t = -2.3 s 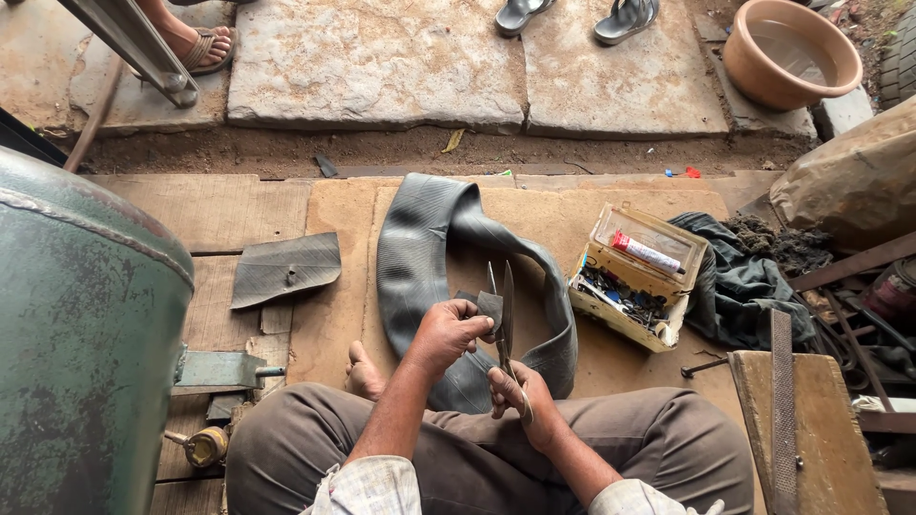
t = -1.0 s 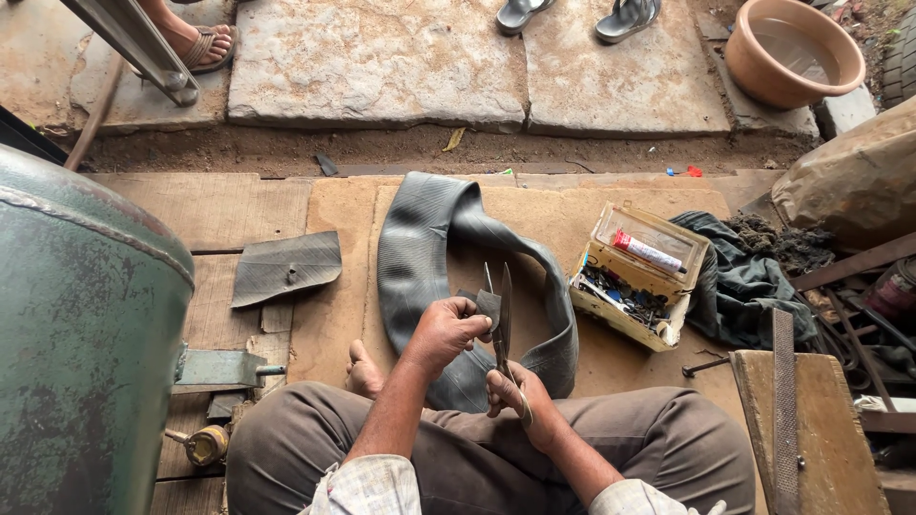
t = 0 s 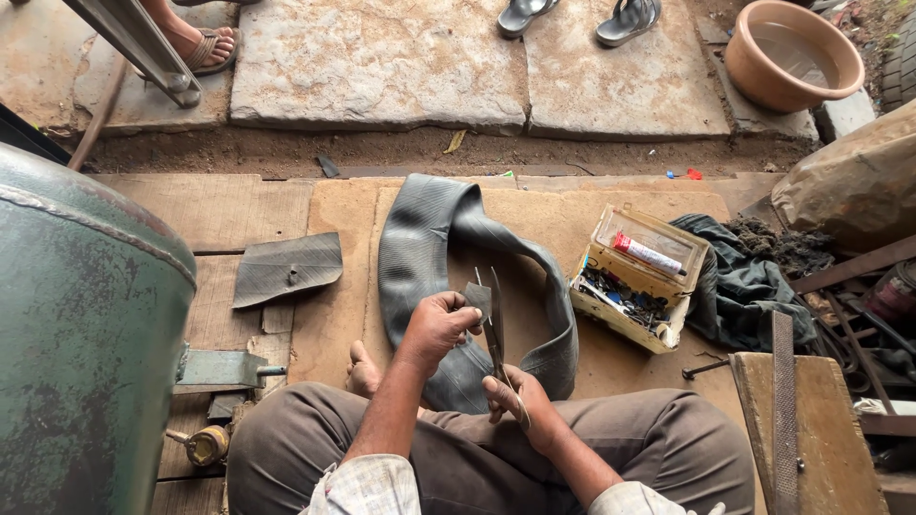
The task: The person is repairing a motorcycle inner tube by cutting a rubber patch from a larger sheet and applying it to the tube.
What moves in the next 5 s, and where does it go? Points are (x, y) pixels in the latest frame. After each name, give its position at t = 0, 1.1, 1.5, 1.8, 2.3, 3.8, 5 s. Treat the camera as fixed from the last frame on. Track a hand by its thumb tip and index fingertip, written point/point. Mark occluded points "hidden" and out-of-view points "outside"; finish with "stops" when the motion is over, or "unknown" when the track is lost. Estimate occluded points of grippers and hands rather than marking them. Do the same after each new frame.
small dark rubber patch: (477, 300) (482, 308) (477, 306) (477, 305) (484, 315) stops
left hand: (480, 311)/(479, 317) (482, 320)/(480, 322) (476, 315)/(476, 319) (474, 312)/(475, 316) (482, 325)/(480, 325) stops

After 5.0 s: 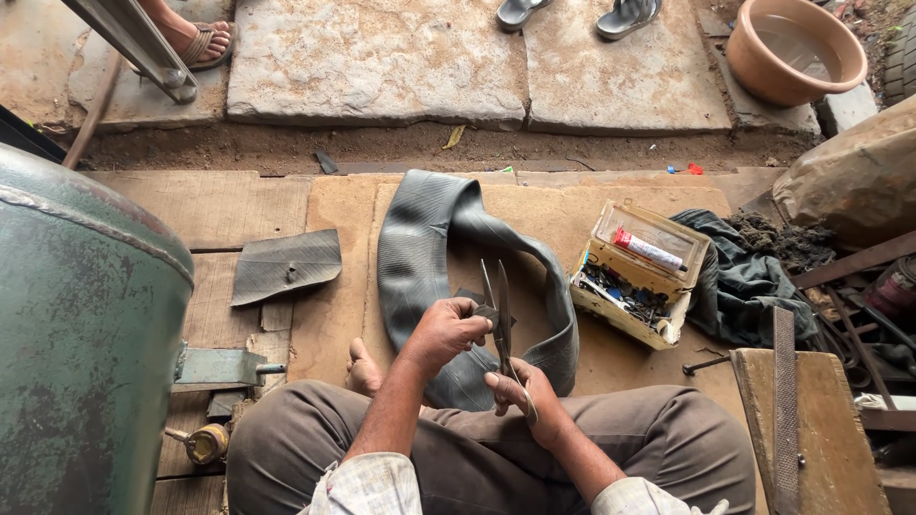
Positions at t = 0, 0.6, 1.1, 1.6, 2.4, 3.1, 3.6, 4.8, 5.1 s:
large scissors with brass handles: (502, 340) (501, 338) (499, 339) (499, 337) (501, 338) (501, 338) (507, 333) (539, 297) (562, 295)
small dark rubber patch: (485, 318) (479, 308) (476, 304) (479, 306) (479, 306) (484, 313) (483, 313) (510, 331) (522, 330)
left hand: (488, 323)/(485, 330) (480, 314)/(479, 319) (476, 310)/(477, 314) (479, 310)/(478, 316) (477, 310)/(478, 313) (483, 316)/(482, 321) (482, 316)/(482, 321) (506, 329)/(505, 328) (506, 329)/(509, 324)
right hand: (489, 376)/(497, 386) (486, 378)/(495, 387) (486, 379)/(494, 389) (483, 376)/(491, 383) (485, 377)/(494, 386) (487, 376)/(495, 384) (490, 369)/(499, 383) (514, 339)/(519, 330) (529, 334)/(529, 328)

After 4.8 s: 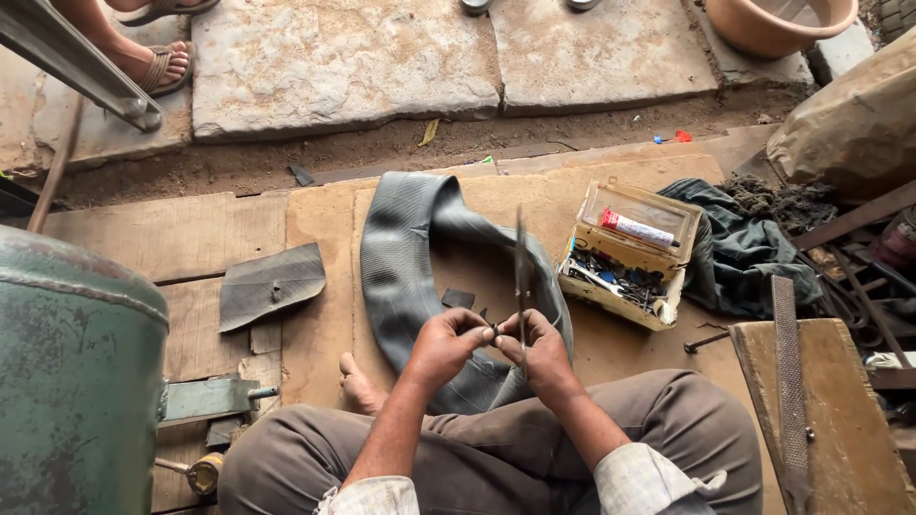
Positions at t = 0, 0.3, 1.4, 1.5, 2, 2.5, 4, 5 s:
large scissors with brass handles: (521, 293) (541, 290) (513, 306) (515, 307) (512, 308) (514, 302) (518, 292) (509, 295)
right hand: (498, 340)/(504, 329) (511, 334)/(511, 327) (509, 323)/(500, 349) (511, 319)/(505, 349) (505, 328)/(501, 342) (504, 336)/(501, 343) (499, 337)/(495, 331) (496, 347)/(492, 334)

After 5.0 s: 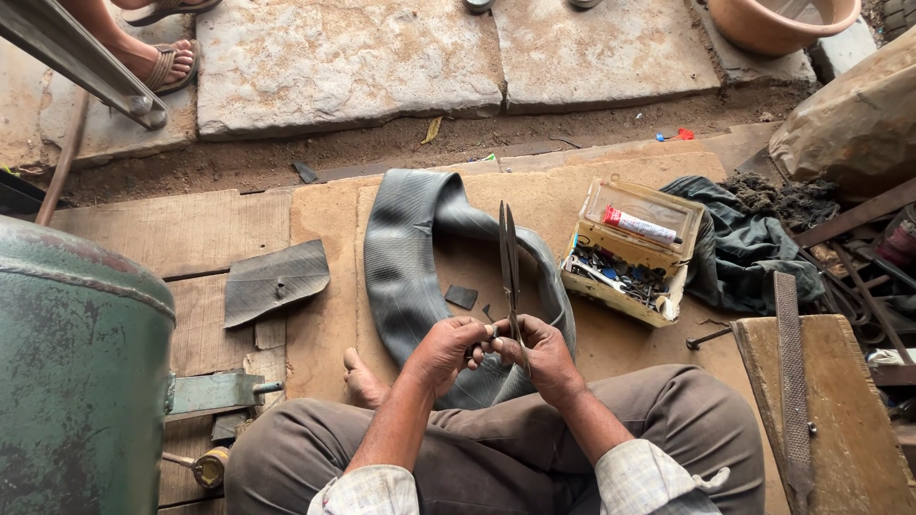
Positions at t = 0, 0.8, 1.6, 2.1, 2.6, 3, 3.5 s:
large scissors with brass handles: (512, 290) (490, 313) (498, 324) (501, 325) (501, 327) (503, 313) (534, 289)
small dark rubber patch: (487, 333) (463, 313) (472, 314) (471, 312) (468, 311) (466, 311) (456, 303)
left hand: (488, 327)/(488, 336) (466, 308)/(468, 309) (475, 315)/(479, 307) (480, 323)/(482, 314) (478, 322)/(479, 312) (466, 312)/(471, 305) (451, 303)/(461, 292)
right hand: (499, 343)/(496, 329) (481, 363)/(502, 359) (486, 387)/(518, 346) (488, 390)/(524, 352) (488, 385)/(529, 357) (489, 362)/(523, 350) (506, 327)/(519, 338)

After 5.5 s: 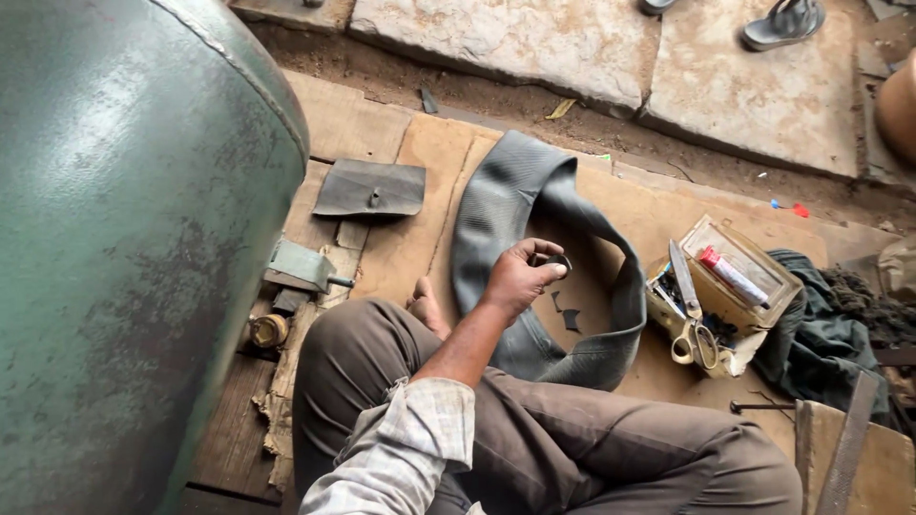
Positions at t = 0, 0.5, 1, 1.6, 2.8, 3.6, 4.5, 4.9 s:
small dark rubber patch: (555, 263) (552, 264) (552, 270) (555, 280) (566, 285) (584, 289) stops
left hand: (563, 269)/(561, 253) (547, 252)/(548, 259) (545, 255)/(547, 263) (547, 266)/(547, 272) (560, 273)/(560, 279) (572, 286)/(581, 287) stops

